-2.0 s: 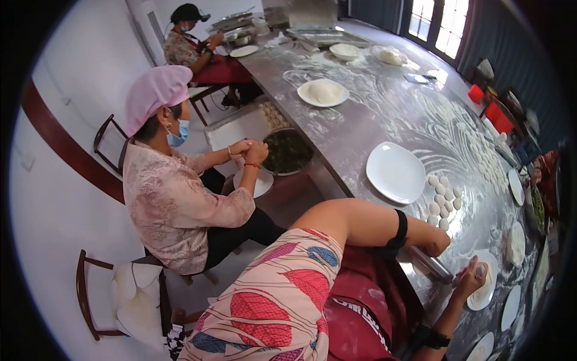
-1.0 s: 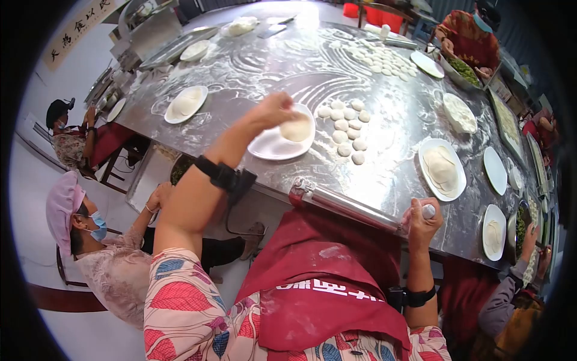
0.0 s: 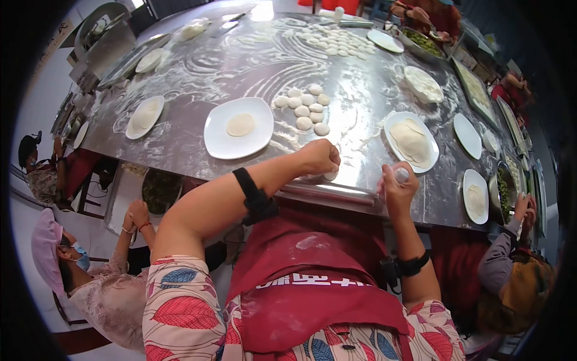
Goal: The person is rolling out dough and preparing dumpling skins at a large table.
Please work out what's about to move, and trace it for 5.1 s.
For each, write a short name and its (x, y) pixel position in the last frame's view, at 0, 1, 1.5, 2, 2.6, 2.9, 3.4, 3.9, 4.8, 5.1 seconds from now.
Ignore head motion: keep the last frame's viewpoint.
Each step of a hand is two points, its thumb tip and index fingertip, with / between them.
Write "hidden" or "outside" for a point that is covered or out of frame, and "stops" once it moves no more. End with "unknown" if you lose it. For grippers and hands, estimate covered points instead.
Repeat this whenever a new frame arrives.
steel rolling pin with handle: (332, 192) (332, 196) (330, 197) (330, 196) (333, 180) (331, 196) (332, 198) (336, 192) (328, 190) (330, 195)
white dough piece: (330, 172) (334, 176) (337, 173) (339, 173) (341, 169) (340, 174) (340, 173) (339, 170) (238, 126) (238, 126)
white dough piece: hidden hidden hidden hidden hidden hidden hidden hidden (322, 145) (323, 162)
left hand: (335, 170)/(333, 166) (330, 166)/(330, 164) (326, 170)/(327, 167) (328, 168)/(328, 166) (336, 164)/(333, 164) (335, 165)/(334, 163) (333, 163)/(335, 161) (335, 168)/(333, 162) (324, 142)/(329, 136) (329, 160)/(326, 150)
right hand: (383, 165)/(389, 174) (384, 168)/(389, 174) (383, 177)/(388, 184) (383, 172)/(388, 180) (379, 142)/(384, 148) (383, 171)/(389, 178) (383, 174)/(389, 181) (383, 161)/(389, 167) (383, 162)/(389, 170) (384, 168)/(391, 177)

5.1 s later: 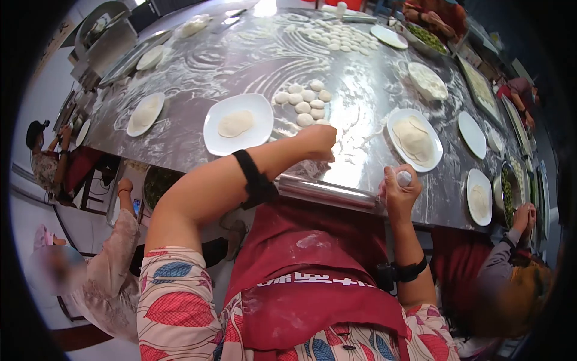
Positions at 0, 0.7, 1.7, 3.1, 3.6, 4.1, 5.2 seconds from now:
steel rolling pin with handle: (330, 194) (334, 183) (332, 176) (329, 195) stops
white dough piece: (323, 161) (332, 170) (334, 163) (337, 170) (340, 173) (339, 172) (332, 171)
left hand: (330, 158)/(327, 147) (333, 164)/(332, 161) (328, 158)/(327, 157) (331, 168)/(328, 166) (333, 167)/(332, 167) (332, 163)/(333, 161) (326, 169)/(325, 161)
right hand: (386, 167)/(393, 176) (383, 151)/(389, 159) (379, 135)/(385, 141) (386, 170)/(391, 178) stops

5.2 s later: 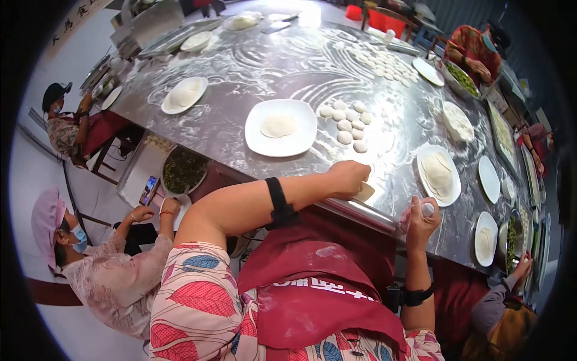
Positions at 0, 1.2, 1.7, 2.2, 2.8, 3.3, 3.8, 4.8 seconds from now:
steel rolling pin with handle: (361, 213) (359, 212) (361, 214) (359, 208) (370, 195) (369, 189) (365, 199) (361, 212)
white dough piece: (363, 190) (280, 127) stops
white dough piece: (344, 137) (344, 137) (365, 181) (360, 186) (366, 185) (371, 179) (370, 188) (367, 187)
left hand: (359, 188)/(359, 180) (352, 165)/(348, 163) (371, 180)/(371, 169) (358, 179)/(359, 174) (366, 181)/(363, 179) (372, 177)/(370, 172) (369, 178)/(368, 174) (366, 180)/(362, 178)
right hand: (414, 197)/(417, 206) (414, 199)/(418, 208) (412, 204)/(416, 212) (416, 193)/(420, 201) (413, 166)/(417, 174) (411, 160)/(414, 166) (414, 174)/(418, 181) (414, 190)/(417, 200)

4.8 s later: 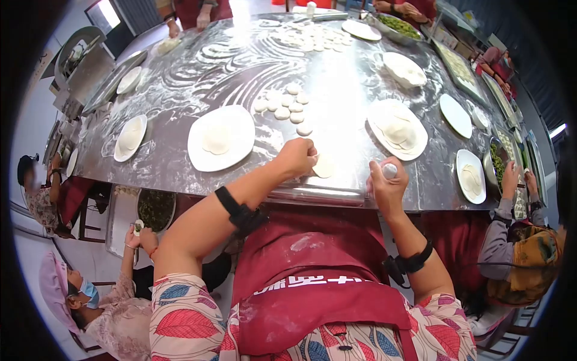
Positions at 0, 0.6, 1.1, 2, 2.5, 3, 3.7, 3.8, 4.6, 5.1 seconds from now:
white dough piece: (323, 166) (324, 167) (327, 167) (323, 170) (325, 171) (279, 155) (222, 137) stops
white dough piece: (304, 129) (304, 129) (304, 129) (304, 129) (304, 129) (304, 129) (317, 167) (320, 167) stops
left hand: (317, 160)/(314, 159) (316, 163)/(317, 161) (321, 164)/(320, 160) (319, 166)/(319, 161) (316, 173)/(315, 164) (253, 119)/(256, 106) (320, 166)/(316, 156) (322, 162)/(320, 156) (318, 162)/(317, 158) (312, 162)/(312, 160)

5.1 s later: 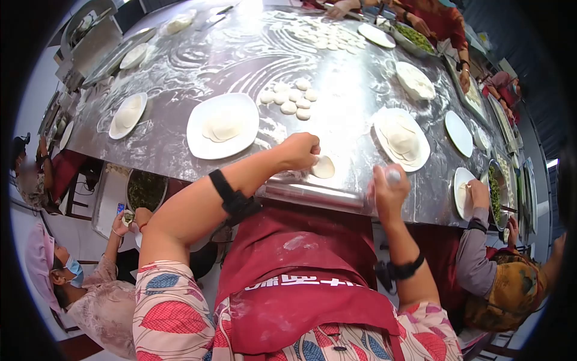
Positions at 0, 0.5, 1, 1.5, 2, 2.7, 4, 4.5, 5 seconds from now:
white dough piece: (323, 167) (322, 172) (323, 170) (324, 167) (322, 169) (323, 166) (214, 117) stops
white dough piece: hidden hidden hidden hidden hidden hidden (292, 122) (292, 121) (318, 168)
left hand: (315, 162)/(314, 159) (316, 162)/(317, 159) (314, 165)/(313, 161) (317, 161)/(316, 156) (319, 163)/(317, 160) (321, 157)/(318, 153) (284, 138)/(279, 126) (294, 120)/(285, 107) (319, 163)/(316, 158)

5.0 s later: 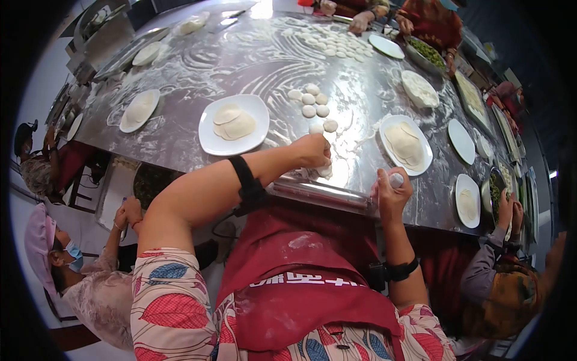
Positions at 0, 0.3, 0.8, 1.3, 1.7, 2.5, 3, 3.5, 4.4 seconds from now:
steel rolling pin with handle: (323, 193) (327, 176) (330, 175) (327, 172) (325, 173) (322, 196) (323, 196) (322, 195) (317, 191)
white dough piece: (325, 169) (326, 165) (332, 166) (331, 161) (330, 162) (330, 169) (332, 173) (332, 173) (241, 124)
left hand: (326, 164)/(323, 159) (326, 165)/(326, 163) (332, 164)/(331, 161) (326, 161)/(326, 158) (323, 160)/(323, 158) (324, 165)/(321, 162) (328, 168)/(325, 164) (327, 163)/(328, 162) (243, 112)/(238, 103)
right hand: (379, 170)/(385, 177) (379, 139)/(384, 148) (373, 139)/(379, 146) (372, 135)/(377, 144) (371, 133)/(376, 140) (379, 165)/(384, 173) (378, 170)/(384, 178) (378, 167)/(384, 175) (379, 164)/(385, 173)

